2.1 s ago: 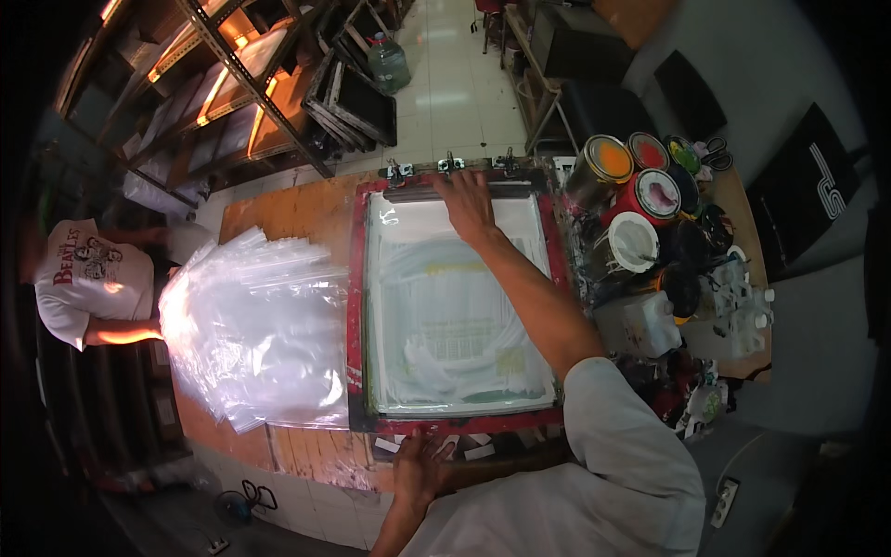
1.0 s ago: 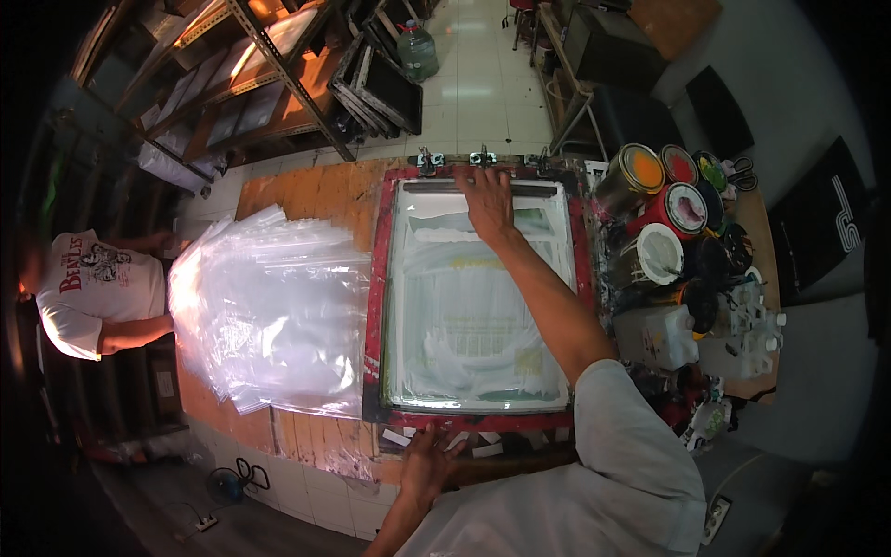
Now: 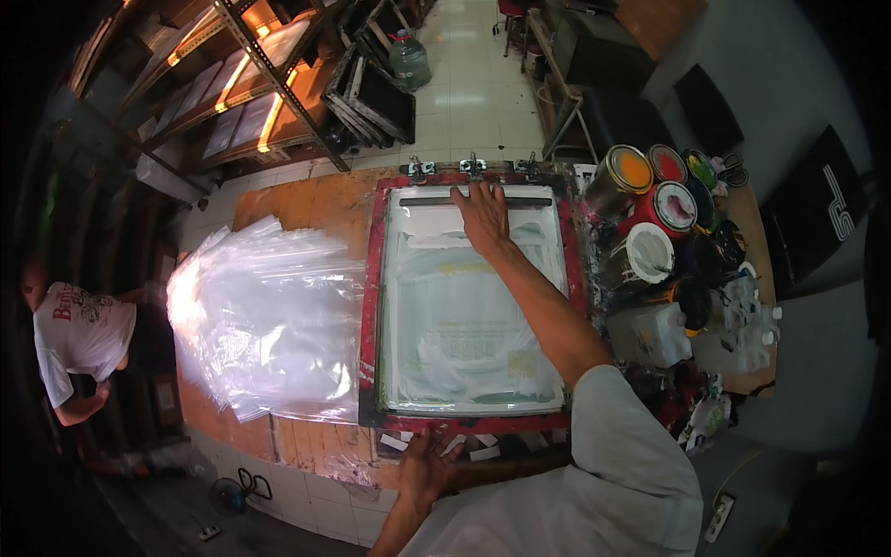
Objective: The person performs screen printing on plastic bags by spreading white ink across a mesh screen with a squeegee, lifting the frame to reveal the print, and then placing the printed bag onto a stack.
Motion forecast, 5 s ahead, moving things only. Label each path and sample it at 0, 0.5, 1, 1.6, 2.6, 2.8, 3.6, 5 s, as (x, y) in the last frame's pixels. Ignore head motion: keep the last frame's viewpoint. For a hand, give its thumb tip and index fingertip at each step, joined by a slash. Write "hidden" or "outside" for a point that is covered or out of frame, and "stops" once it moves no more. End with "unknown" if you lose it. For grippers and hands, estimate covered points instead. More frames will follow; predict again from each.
dark long squeegee: (473, 202) (469, 192) (486, 238) (484, 374) (478, 272) (480, 361) (466, 197) (479, 238)
left hand: (424, 429)/(432, 424) (425, 428)/(437, 424) (427, 425)/(439, 420) (428, 412)/(440, 408) (426, 424)/(440, 418) stops
right hand: (466, 206)/(454, 188) (469, 196)/(451, 179) (486, 242)/(467, 213) (475, 379)/(456, 351) (473, 274)/(454, 248) (473, 367)/(454, 339) (457, 196)/(440, 176) (474, 240)/(454, 219)

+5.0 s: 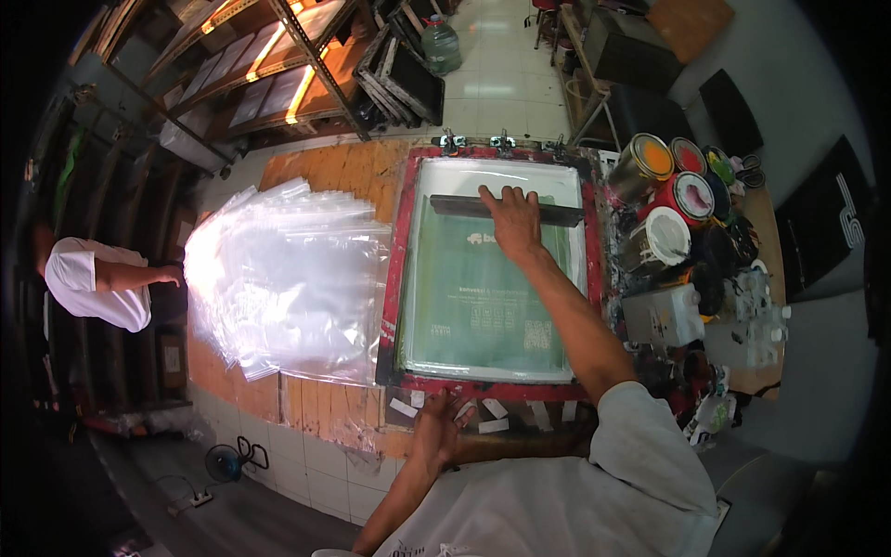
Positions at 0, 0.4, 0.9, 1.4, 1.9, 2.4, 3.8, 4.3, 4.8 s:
dark long squeegee: (507, 210) (502, 353) (501, 347) (496, 286) (497, 180) (506, 143) stops
red screen printing frame: (493, 270) (499, 270) (499, 266) (495, 270) (491, 273) (495, 277) (526, 284) (516, 280) (513, 270)
ink-stained white paper sheet: hidden hidden hidden hidden hidden hidden (659, 406) (865, 293) (802, 223)
left hand: (440, 391)/(450, 387) (446, 380)/(458, 373) (440, 374)/(446, 365) (440, 380)/(448, 378) (437, 385)/(446, 390) (433, 386)/(440, 394) (380, 333)/(414, 341) (390, 347)/(411, 341) (383, 349)/(406, 354)
right hand: (501, 213)/(484, 190) (495, 361)/(472, 334) (492, 346)/(474, 318) (489, 291)/(469, 263) (486, 184)/(471, 149) (519, 129)/(521, 97) (754, 418)/(765, 402) unknown

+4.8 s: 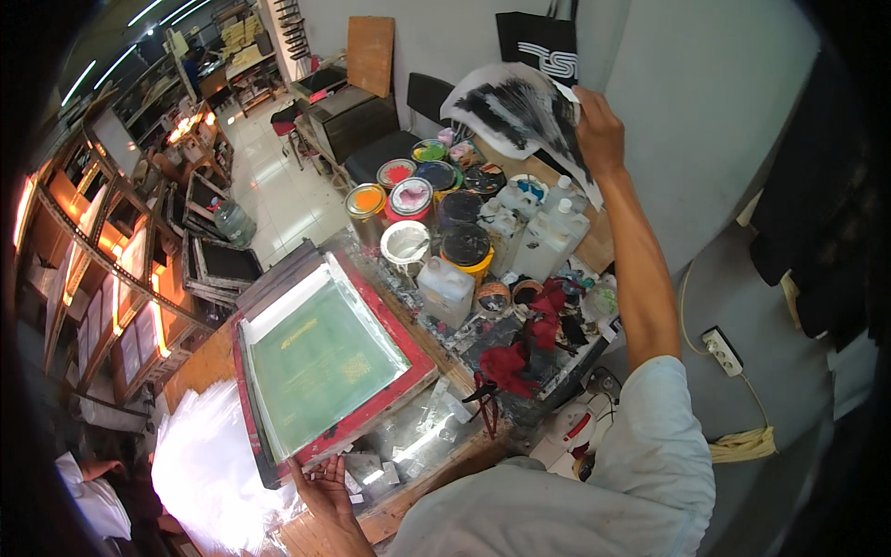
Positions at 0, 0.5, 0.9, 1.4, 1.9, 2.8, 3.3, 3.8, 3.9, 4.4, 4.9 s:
ink-stained white paper sheet: (518, 117) (524, 142) (560, 155) (598, 201) (603, 207) stops
red and black rag: (504, 369) (504, 369) (504, 369) (504, 369) (475, 358) hidden hidden hidden hidden hidden hidden
left hand: (285, 459)/(308, 456) (293, 462)/(317, 457) (295, 463)/(321, 461) (287, 461)/(309, 457) (290, 463)/(313, 460) (297, 475)/(314, 460) (299, 472)/(326, 460) (300, 468)/(336, 460) (304, 465)/(340, 460) (308, 466)/(345, 464) (317, 465)/(345, 464)
right hand: (584, 106)/(577, 90) (577, 130)/(560, 111) (619, 134)/(605, 122) (609, 245)/(632, 228) (483, 353)/(478, 343) (345, 433)/(333, 438) (360, 421)/(346, 423) (379, 364)/(365, 362) (373, 370)/(359, 367) (379, 359)/(365, 355) (391, 358)/(376, 353)

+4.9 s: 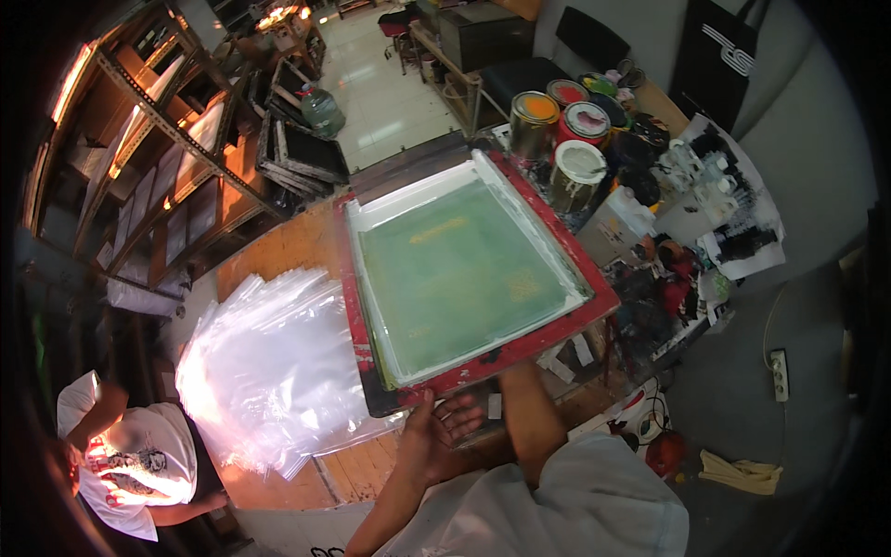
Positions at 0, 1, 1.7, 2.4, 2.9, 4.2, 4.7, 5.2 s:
red screen printing frame: (465, 270) (465, 277) (463, 284) (463, 276) (464, 273) (418, 231) (416, 232) (424, 229)
clear plastic bag: hidden hidden hidden hidden hidden (332, 382) (440, 321) (446, 325)
left hand: (424, 392)/(455, 392) (427, 390)/(449, 388) (423, 390)/(448, 393) (428, 387)/(453, 393) (421, 390)/(448, 395) (364, 333)/(369, 321) (437, 352)/(404, 344) (439, 354)/(406, 344)
right hand: (516, 280)/(497, 271) (537, 287)/(518, 276) (569, 298)/(547, 286) (535, 305)/(517, 294) (472, 315)/(454, 306) (584, 200)/(578, 146) (593, 195)/(577, 146) (594, 208)/(581, 154)

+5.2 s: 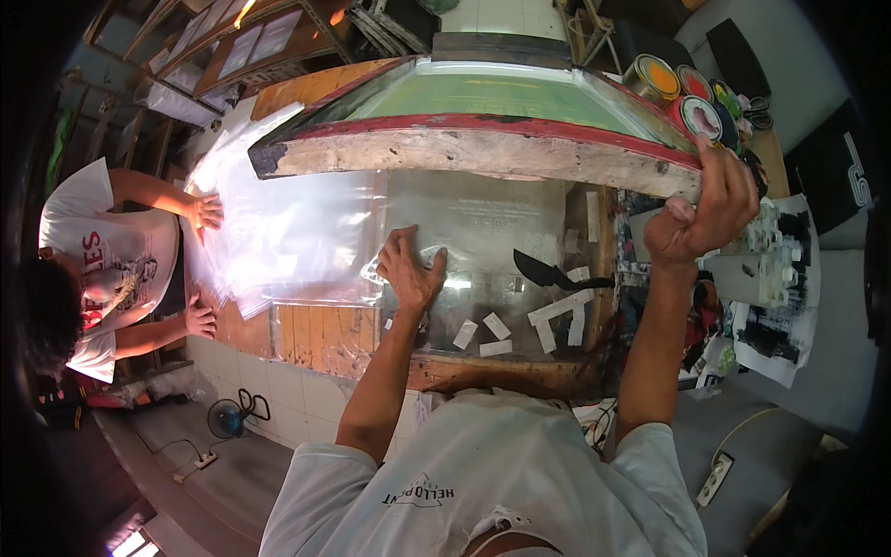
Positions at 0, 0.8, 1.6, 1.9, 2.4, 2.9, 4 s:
red screen printing frame: (490, 111) (514, 117) (528, 117) (530, 114) (541, 116) (545, 122) (558, 125)
clear plastic bag: (464, 230) (466, 220) (477, 210) (476, 209) (475, 214) stops
left hand: (443, 255)/(415, 228) (519, 281)/(514, 252) (529, 260)/(508, 232) (525, 263)/(508, 232) (546, 261)/(512, 224) (549, 251)/(512, 219) (541, 266)/(520, 227)
right hand: (687, 198)/(700, 136) (658, 192)/(683, 141) (663, 180)/(689, 126) (662, 185)/(688, 129) (664, 191)/(687, 133) (656, 195)/(683, 141) (649, 195)/(673, 143)

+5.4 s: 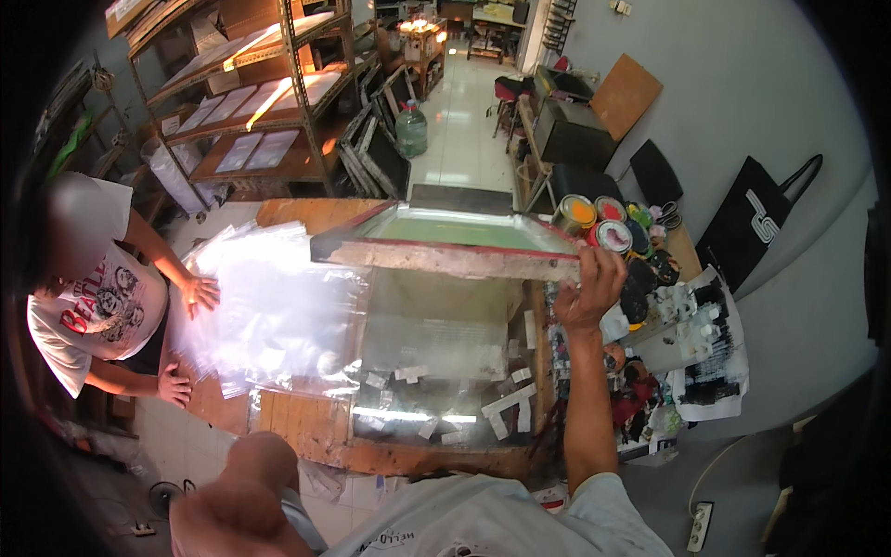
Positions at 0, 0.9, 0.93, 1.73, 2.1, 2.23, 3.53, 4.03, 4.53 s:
dark long squeegee: (461, 199) (461, 199) (461, 199) (461, 199) (461, 199) (461, 199) (458, 224) (451, 230) (460, 235)
red screen printing frame: (452, 237) (462, 239) (467, 238) (473, 242) (466, 247) (465, 244) (448, 314) stops
left hand: (344, 542)/(308, 524) (485, 355)/(472, 327) (486, 356)/(473, 327) (461, 380)/(452, 354) (462, 380)/(450, 353) (462, 381)/(449, 353) (406, 411)/(411, 412) stops
right hand: (565, 277)/(581, 243) (560, 273)/(577, 236) (560, 273)/(576, 236) (559, 270)/(574, 234) (561, 278)/(575, 240) (562, 277)/(575, 240) (454, 229)/(448, 215) (450, 234)/(441, 221) (460, 241)/(453, 230)

